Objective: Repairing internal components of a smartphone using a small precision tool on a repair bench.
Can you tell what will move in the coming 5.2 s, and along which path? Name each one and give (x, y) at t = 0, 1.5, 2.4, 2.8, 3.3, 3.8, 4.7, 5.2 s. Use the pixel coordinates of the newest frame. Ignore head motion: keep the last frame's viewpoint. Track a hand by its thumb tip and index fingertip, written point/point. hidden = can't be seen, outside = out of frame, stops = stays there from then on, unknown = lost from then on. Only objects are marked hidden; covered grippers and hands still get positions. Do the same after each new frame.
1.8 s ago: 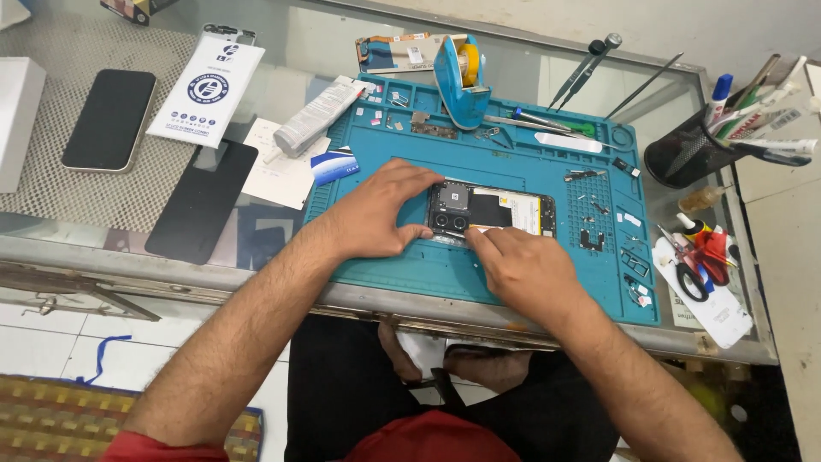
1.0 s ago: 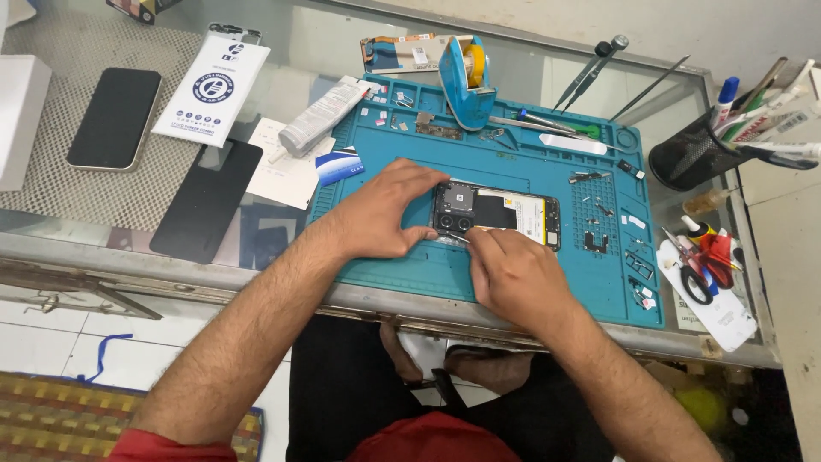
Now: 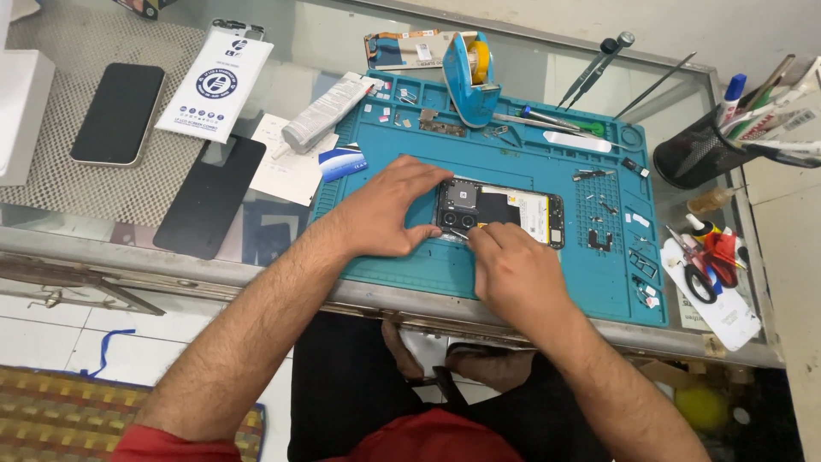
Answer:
opened smartphone with exposed battery: (500, 212) (508, 215) (512, 206) (538, 183) (540, 156) (514, 157) stops
thin metal precision tool: (462, 236) (609, 290) (612, 243) (583, 200) (574, 182) (562, 217) (557, 235) (553, 234)
left hand: (440, 234)/(449, 177) (484, 360)/(453, 356) (476, 236)/(483, 152) (527, 209)/(550, 135) (540, 103)/(564, 129) (534, 179)/(542, 128) (530, 179)/(544, 113) (529, 172)/(536, 111)
right hand: (479, 250)/(466, 237) (608, 294)/(603, 289) (566, 268)/(602, 222) (543, 254)/(565, 182) (506, 213)/(570, 173) (574, 226)/(560, 210) (556, 245)/(539, 233) (556, 243)/(535, 232)

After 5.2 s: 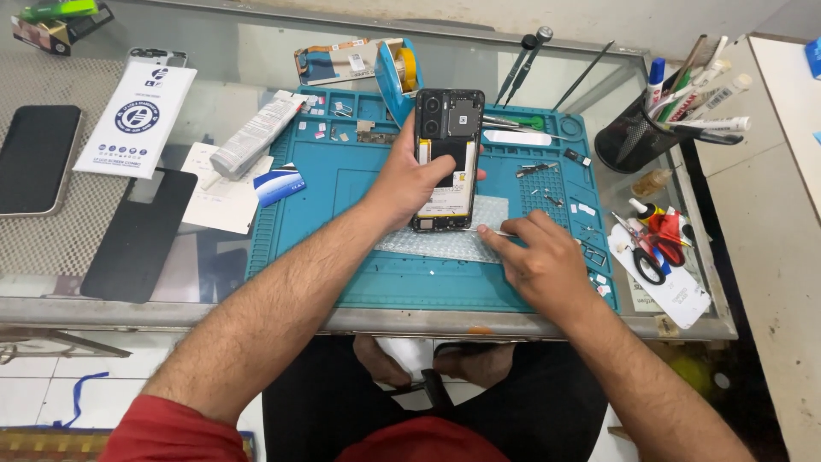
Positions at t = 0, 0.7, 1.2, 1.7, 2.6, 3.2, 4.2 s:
opened smartphone with exposed battery: (448, 160) (443, 160) (441, 159) (437, 153) (439, 146) stops
thin metal precision tool: (500, 234) (498, 233) (486, 233) (482, 227) (487, 215) (483, 222) (490, 234)
left hand: (463, 176)/(461, 115) (463, 170)/(459, 114) (461, 167)/(459, 119) (458, 160)/(455, 116) (415, 102)/(460, 101) (405, 92)/(469, 104) (401, 92)/(472, 105)
right hand: (504, 242)/(483, 233) (499, 238)/(479, 231) (492, 239)/(480, 233) (501, 232)/(488, 229) (492, 219)/(489, 217) (483, 231)/(484, 221) (482, 232)/(481, 220)

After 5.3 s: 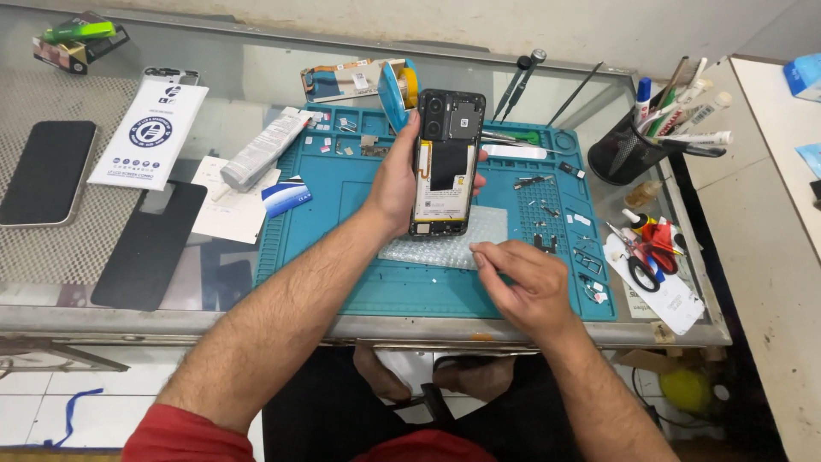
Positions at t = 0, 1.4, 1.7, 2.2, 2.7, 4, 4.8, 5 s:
thin metal precision tool: (485, 258) (506, 333) (484, 253) (474, 247) (473, 246) (484, 252) (477, 237) (474, 237)
left hand: (418, 113)/(479, 131) (427, 120)/(482, 138) (429, 122)/(482, 143) (426, 119)/(478, 135) (419, 120)/(478, 143) (407, 109)/(472, 132) (398, 106)/(463, 120) (397, 104)/(462, 117)
right hand: (474, 252)/(468, 248) (496, 337)/(484, 306) (500, 264)/(483, 249) (489, 256)/(479, 249) (493, 253)/(478, 247) (478, 245)/(472, 243) (485, 237)/(480, 236) (478, 241)/(472, 240)

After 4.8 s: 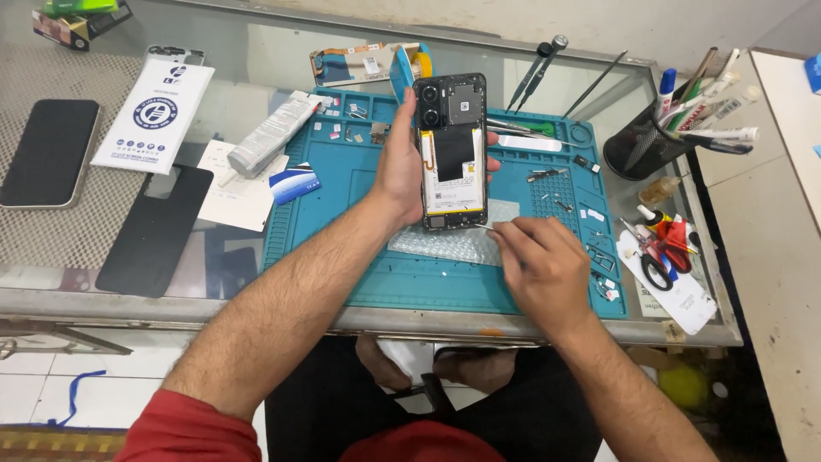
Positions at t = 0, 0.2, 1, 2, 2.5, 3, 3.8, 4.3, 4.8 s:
thin metal precision tool: (491, 231) (488, 231) (501, 240) (499, 241) (496, 245) (498, 243) (490, 242) (540, 313) (510, 351)
left hand: (416, 93)/(482, 109) (414, 90)/(481, 106) (399, 87)/(478, 104) (394, 92)/(475, 104) (394, 96)/(474, 104) (395, 96)/(473, 102) (406, 93)/(478, 110) (425, 99)/(487, 126) (429, 101)/(492, 122)
right hand: (499, 230)/(495, 230) (491, 235)/(486, 234) (492, 231)/(491, 228) (486, 231)/(489, 229) (484, 238)/(485, 230) (487, 231)/(486, 224) (484, 240)/(479, 233) (532, 315)/(528, 301) (512, 354)/(492, 339)

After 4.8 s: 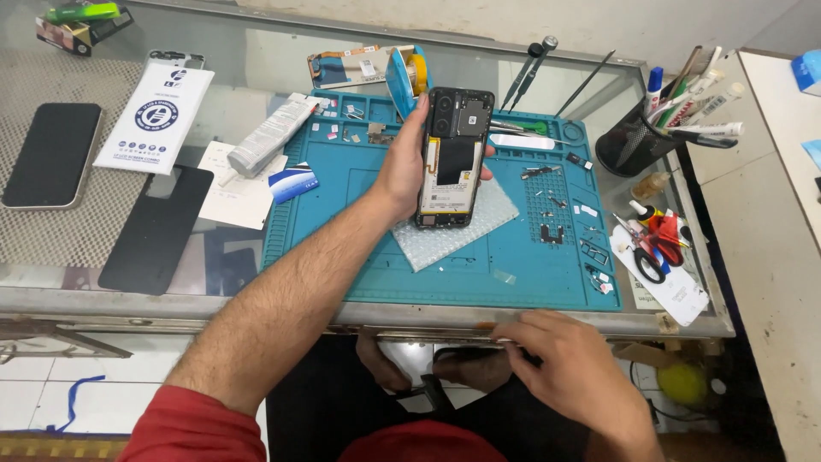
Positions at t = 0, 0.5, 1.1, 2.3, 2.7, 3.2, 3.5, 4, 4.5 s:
opened smartphone with exposed battery: (454, 159) (464, 158) (461, 158) (453, 150) (448, 143) (453, 144) (451, 137) stops
thin metal precision tool: (507, 343) (476, 231) (468, 230) (475, 230) (475, 224) (486, 220) (491, 230) (486, 233) (478, 224)
left hand: (425, 99)/(486, 119) (443, 103)/(494, 126) (439, 102)/(488, 130) (422, 92)/(479, 116) (409, 91)/(474, 110) (405, 95)/(481, 115) (404, 91)/(481, 109) (387, 93)/(473, 103) (388, 94)/(475, 104)
right hand: (508, 346)/(489, 331) (496, 244)/(481, 234) (487, 238)/(474, 233) (478, 236)/(470, 227) (486, 229)/(477, 227) (492, 223)/(490, 221) (487, 230)/(488, 223) (476, 231)/(479, 220) (479, 226)/(473, 222)

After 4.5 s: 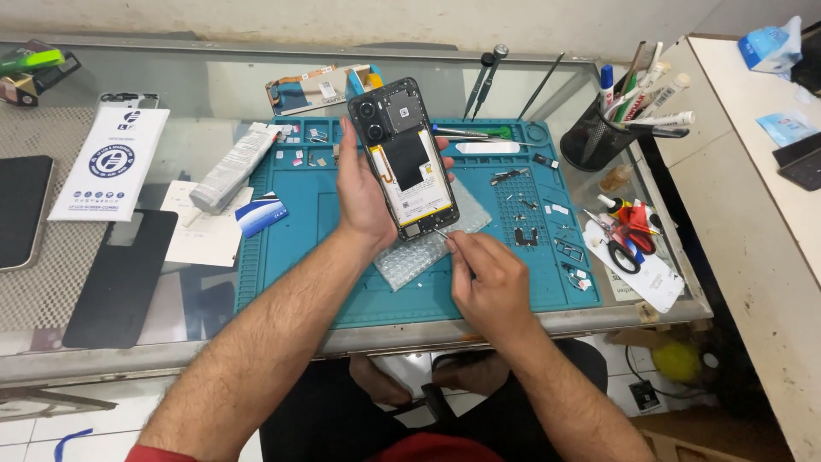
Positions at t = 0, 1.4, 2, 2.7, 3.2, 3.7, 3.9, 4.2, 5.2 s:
opened smartphone with exposed battery: (404, 159) (428, 180) (428, 179) (431, 183) (429, 182) (427, 181) (427, 181) (428, 183) (415, 170)
thin metal precision tool: (449, 240) (474, 271) (490, 359) (447, 251) (466, 253) (455, 248) (458, 249) (460, 250) (445, 246)
left hand: (342, 123)/(430, 123) (398, 129)/(455, 144) (399, 130)/(457, 144) (458, 217)/(463, 169) (454, 210)/(455, 167) (458, 194)/(448, 164) (457, 193)/(449, 164) (459, 192)/(448, 165) (451, 161)/(443, 149)
right hand: (451, 242)/(443, 239) (466, 269)/(458, 265) (482, 356)/(481, 353) (459, 257)/(448, 250) (466, 258)/(447, 252) (458, 257)/(439, 250) (460, 254)/(443, 250) (464, 255)/(446, 252) (456, 250)/(446, 246)

